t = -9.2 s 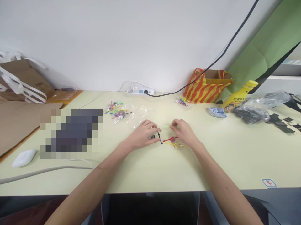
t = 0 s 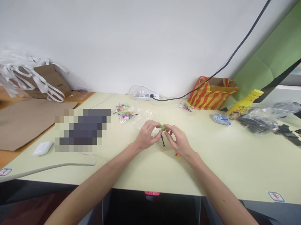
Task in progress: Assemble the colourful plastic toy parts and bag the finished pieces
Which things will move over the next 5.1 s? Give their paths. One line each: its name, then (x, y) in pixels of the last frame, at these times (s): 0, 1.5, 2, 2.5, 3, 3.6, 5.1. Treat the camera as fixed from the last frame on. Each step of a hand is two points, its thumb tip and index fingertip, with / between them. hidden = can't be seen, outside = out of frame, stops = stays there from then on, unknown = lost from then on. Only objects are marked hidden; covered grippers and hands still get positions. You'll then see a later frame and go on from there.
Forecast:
green plastic arrow: (163, 128) (166, 133) (169, 135) (169, 136) (169, 136) (169, 136) (170, 138)
green suction-cup toy base: (163, 128) (165, 133) (168, 133) (167, 134) (168, 134) (167, 135) (166, 136)
left hand: (161, 132)/(162, 128) (166, 136)/(167, 132) (167, 138)/(169, 133) stops
right hand: (167, 134)/(162, 127) (166, 130)/(167, 133) (168, 130)/(170, 134) (168, 131)/(169, 135) (168, 131)/(170, 135) (168, 132)/(169, 136) (175, 132)/(176, 134)

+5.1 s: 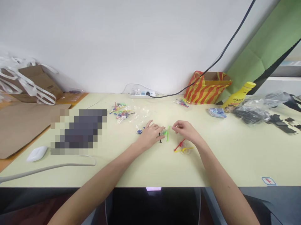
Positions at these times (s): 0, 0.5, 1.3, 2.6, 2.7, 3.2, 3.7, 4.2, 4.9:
red plastic arrow: (179, 145) (180, 143) (179, 130) (165, 131) (165, 130) (164, 129) (164, 127) (165, 129) (167, 132)
red suction-cup toy base: (182, 145) (181, 145) (178, 134) (164, 136) (163, 135) (163, 132) (162, 130) (164, 133) (166, 134)
left hand: (165, 137)/(165, 130) (165, 136)/(166, 130) (165, 133)/(171, 131) (167, 137)/(167, 135) (167, 136)/(166, 134) (165, 136)/(164, 132) (165, 135)/(164, 128) (168, 138)/(164, 133) (167, 138)/(167, 133)
right hand: (172, 128)/(173, 130) (186, 144)/(183, 142) (183, 131)/(183, 132) (172, 129)/(170, 122) (172, 128)/(169, 121) (164, 140)/(166, 140) (168, 129)/(166, 127) (165, 133)/(166, 132) (166, 131)/(166, 131)

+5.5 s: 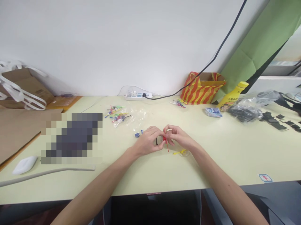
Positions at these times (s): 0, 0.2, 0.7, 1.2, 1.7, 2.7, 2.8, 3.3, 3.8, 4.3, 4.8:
red plastic arrow: (166, 141) (167, 142) (168, 144) (180, 138) (182, 138) (175, 139) (175, 139) (175, 141) stops
red suction-cup toy base: (165, 138) (165, 139) (165, 142) (161, 137) (171, 135) (170, 136) (170, 136) (170, 135) (170, 135) hidden hidden
yellow plastic arrow: (180, 153) (180, 153) (180, 153) (180, 153) (180, 153) (180, 153) (180, 153) (180, 153) (188, 145) (175, 130) (177, 132)
yellow suction-cup toy base: (182, 153) (182, 153) (182, 153) (182, 153) (182, 153) (182, 153) (182, 153) (182, 153) (179, 143) (175, 132) (174, 131)
left hand: (164, 141)/(166, 138) (163, 142)/(165, 140) (165, 144)/(166, 142) (161, 138)/(162, 136) (172, 140)/(171, 136) (173, 141)/(172, 136) (172, 141)/(172, 135) (179, 145)/(181, 140) (183, 153)/(187, 149) (174, 137)/(178, 131) (173, 135)/(175, 130)
right hand: (164, 137)/(165, 135) (167, 140)/(164, 136) (166, 143)/(165, 140) (171, 135)/(173, 131) (177, 127)/(176, 125) (174, 133)/(173, 133) (173, 134)/(172, 133) (177, 125)/(179, 130) (178, 120)/(180, 126) (174, 127)/(172, 129) (175, 130)/(172, 127)

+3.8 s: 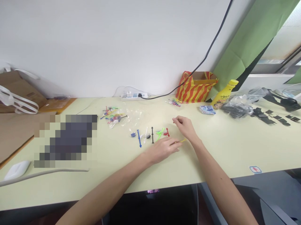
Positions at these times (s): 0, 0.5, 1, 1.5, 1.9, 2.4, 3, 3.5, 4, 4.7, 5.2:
yellow plastic arrow: (182, 142) (168, 128) (170, 130) (171, 133) (172, 135) (171, 136) (168, 133) (172, 136) (177, 128) (179, 133) (174, 130)
yellow suction-cup toy base: (174, 140) (169, 130) (168, 129) (167, 130) (168, 130) (168, 131) (167, 132) (163, 134) (167, 134) (171, 135) (171, 134)
left hand: (178, 150)/(182, 147) (169, 135)/(172, 129) (168, 134)/(170, 129) (169, 134)/(168, 130) (168, 134)/(168, 130) (167, 136)/(168, 131) (165, 135)/(168, 132) (162, 133)/(165, 135) (166, 133)/(172, 130) (174, 138)/(174, 132) (132, 131)/(134, 131)
right hand: (173, 118)/(175, 125) (168, 126)/(167, 128) (169, 128)/(167, 126) (169, 132)/(169, 129) (169, 134)/(171, 135) (169, 138)/(170, 136) (168, 139)/(168, 138) (171, 135)/(174, 140) (173, 128)/(175, 132) (173, 132)/(177, 134) (174, 126)/(178, 131)

